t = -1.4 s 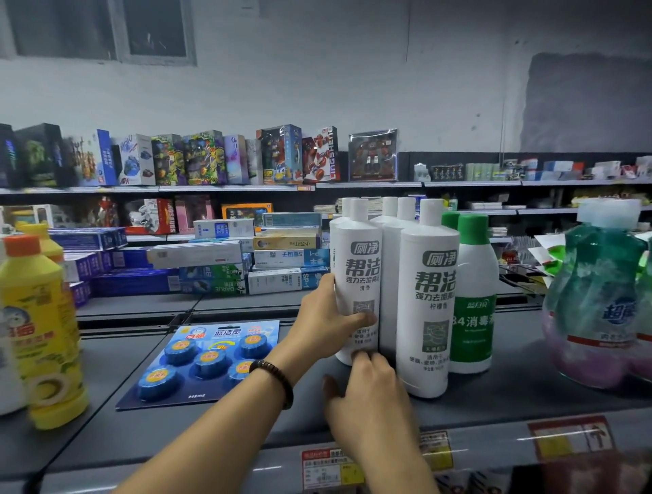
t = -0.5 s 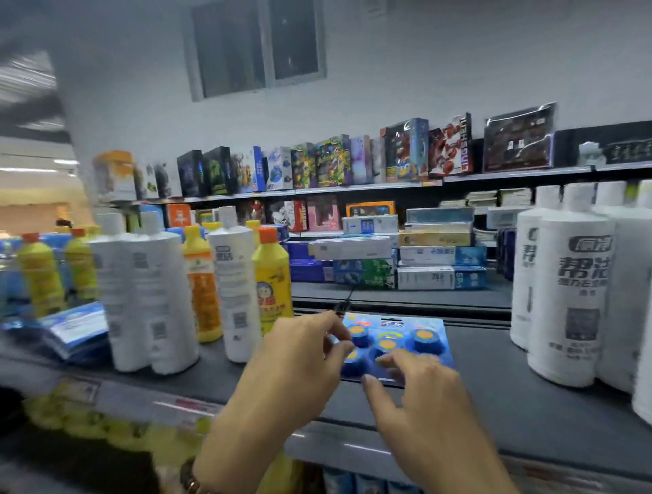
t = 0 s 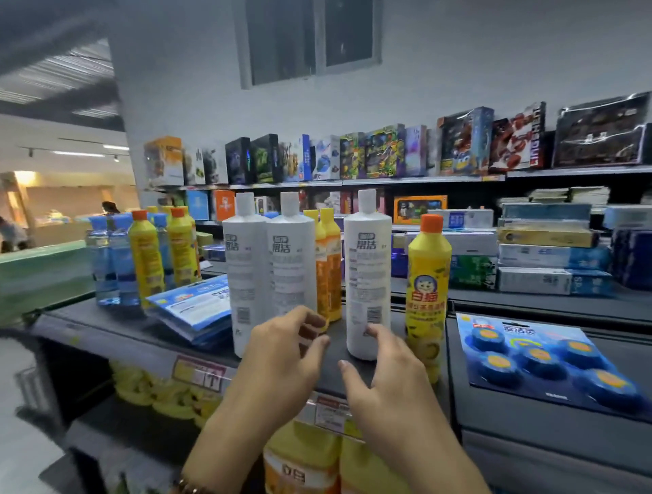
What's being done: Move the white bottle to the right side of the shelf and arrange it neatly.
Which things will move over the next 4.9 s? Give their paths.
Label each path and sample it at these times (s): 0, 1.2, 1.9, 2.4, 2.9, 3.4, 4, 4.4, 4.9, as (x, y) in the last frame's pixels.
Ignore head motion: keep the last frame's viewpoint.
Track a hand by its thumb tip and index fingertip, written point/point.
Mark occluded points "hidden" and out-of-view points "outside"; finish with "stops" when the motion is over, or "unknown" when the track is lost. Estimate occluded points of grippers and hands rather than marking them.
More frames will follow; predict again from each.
white cleaner bottle: (368, 277) (364, 289) (357, 294) (359, 291) (353, 287) (492, 254) outside outside outside
left hand: (328, 333)/(327, 325) (383, 293)/(361, 262) (380, 311)/(356, 277) (390, 297)/(356, 280) (377, 297)/(354, 276) (570, 268)/(493, 235) outside outside outside
right hand: (339, 353)/(358, 317) (357, 359)/(374, 316) (360, 369)/(370, 362) (336, 369)/(380, 350) (340, 378)/(377, 342) (447, 382)/(496, 347) outside outside outside

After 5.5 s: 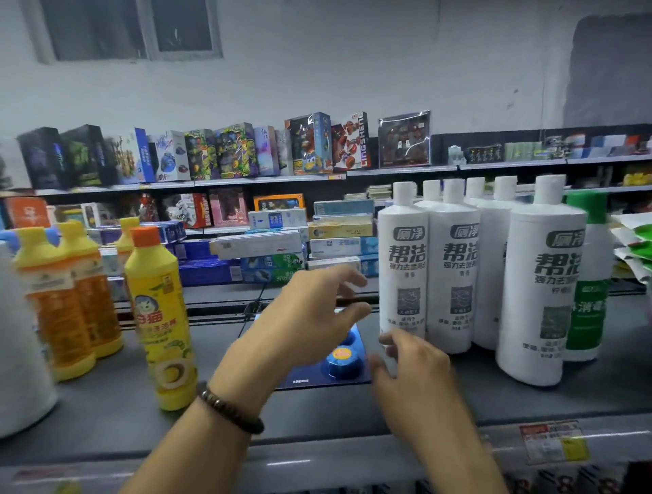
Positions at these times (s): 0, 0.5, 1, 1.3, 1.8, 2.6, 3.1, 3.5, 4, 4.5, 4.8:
white cleaner bottle: (17, 344) (17, 344) outside outside outside outside outside outside outside (381, 267) (461, 287)
left hand: (367, 303)/(366, 280) (5, 401)/(8, 397) outside outside outside (52, 296)/(40, 271) (29, 307)/(50, 280) outside/(3, 263) (39, 221)/(57, 200) (403, 246)/(388, 228) (477, 265)/(463, 251)
right hand: (367, 351)/(376, 339) (9, 452)/(33, 442) outside/(6, 360) outside (7, 403)/(73, 361) (30, 393)/(86, 358) (25, 412)/(73, 373) (7, 406)/(55, 366) (61, 399)/(117, 342) (371, 385)/(406, 354) (438, 379)/(484, 345)

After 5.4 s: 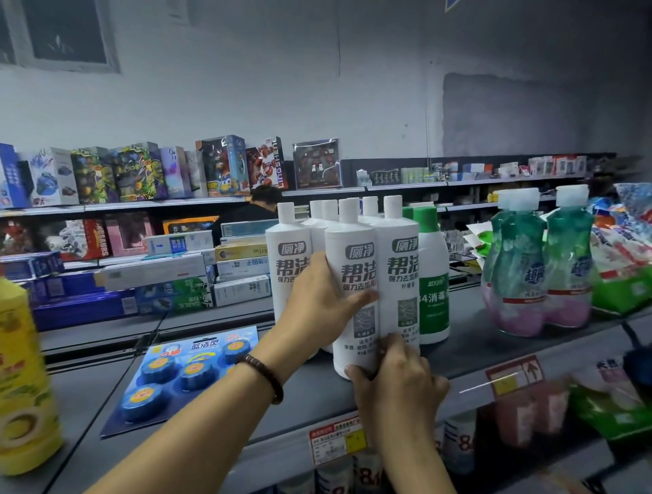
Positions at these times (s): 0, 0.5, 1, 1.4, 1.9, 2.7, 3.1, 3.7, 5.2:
white cleaner bottle: outside outside outside outside outside outside outside outside (279, 297)
left hand: (376, 291)/(342, 270) (368, 305)/(335, 282) (192, 377)/(177, 373) outside outside outside outside outside (291, 281)/(277, 247)
right hand: (348, 359)/(381, 338) (354, 362)/(377, 347) (200, 408)/(213, 393) outside outside outside outside outside (265, 394)/(298, 356)

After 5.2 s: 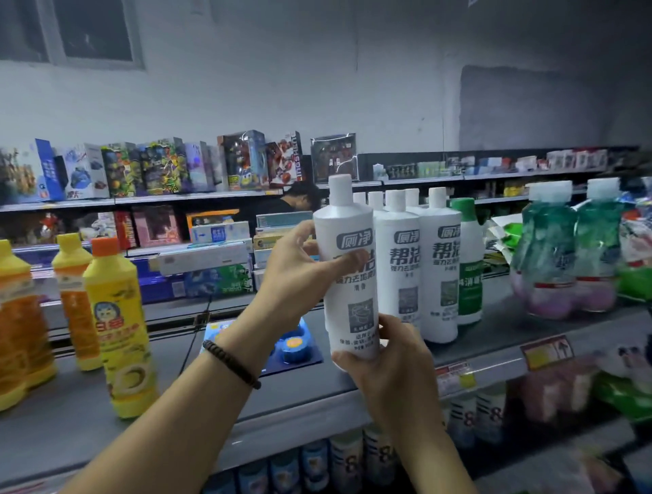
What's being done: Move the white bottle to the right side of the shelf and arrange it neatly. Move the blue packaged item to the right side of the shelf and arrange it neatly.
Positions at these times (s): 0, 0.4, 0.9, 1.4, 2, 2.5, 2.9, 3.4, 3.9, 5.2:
blue toilet tablet pack: outside outside outside outside outside outside outside outside outside (228, 241)
left hand: (367, 259)/(345, 232) (369, 263)/(355, 247) (366, 306)/(346, 275) (325, 310)/(323, 275) outside outside outside outside outside (131, 356)/(90, 294)
right hand: (336, 357)/(360, 326) (340, 353)/(377, 326) (344, 337)/(383, 326) (342, 335)/(362, 336) outside outside outside outside outside (230, 325)/(276, 288)

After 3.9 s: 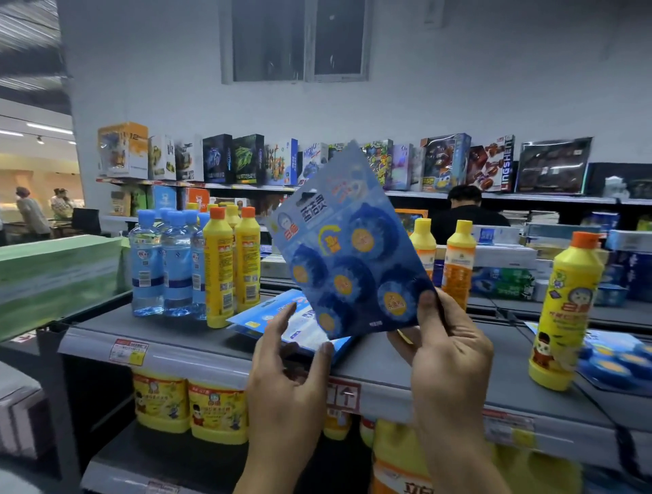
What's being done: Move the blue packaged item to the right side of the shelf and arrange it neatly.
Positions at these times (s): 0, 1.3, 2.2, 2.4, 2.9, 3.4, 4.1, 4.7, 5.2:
blue toilet tablet pack: (349, 244) outside (592, 355) (591, 356) (588, 352) (602, 346) stops
blue toilet tablet pack: (285, 321) (285, 321) (285, 321) (285, 321) (285, 321) (285, 321) (285, 321) (309, 296) (340, 250)
left hand: (328, 344)/(301, 304) outside (648, 370)/(593, 340) outside/(597, 343) (651, 377)/(608, 341) (560, 392)/(553, 392) (310, 394)/(300, 343) (328, 383)/(308, 326) (383, 342)/(329, 293)
right hand: (428, 296)/(410, 286) outside outside outside outside (582, 378)/(593, 382) (326, 360)/(323, 318) (353, 297)/(342, 289) (438, 273)/(420, 266)

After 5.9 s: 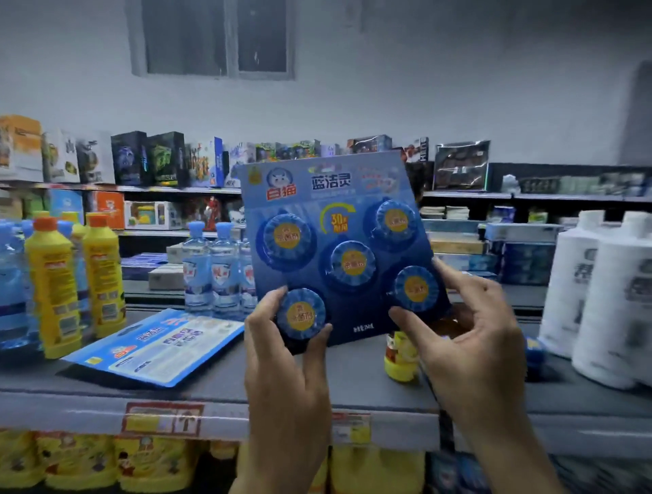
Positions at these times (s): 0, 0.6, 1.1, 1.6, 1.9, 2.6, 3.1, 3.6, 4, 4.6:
blue toilet tablet pack: (341, 250) (500, 267) (459, 323) (453, 330) (450, 328) (447, 316) stops
blue toilet tablet pack: (161, 345) (161, 345) (161, 345) (161, 345) (161, 345) (161, 345) (161, 345) (186, 340) (200, 326) (231, 272)
left hand: (326, 324)/(291, 287) (513, 326)/(473, 287) (475, 340)/(454, 318) (475, 351)/(460, 321) (470, 347)/(458, 318) (335, 380)/(328, 374) (161, 436)/(152, 381) (151, 443)/(150, 378) (151, 435)/(149, 387) (192, 370)/(145, 327)
right hand: (391, 312)/(432, 258) (584, 323)/(621, 302) (531, 345)/(549, 331) (535, 353)/(534, 325) (531, 350)/(531, 323) (397, 367)/(392, 359) (171, 390)/(181, 361) (147, 378)/(161, 360) (186, 334)/(175, 341) (277, 293)/(249, 301)

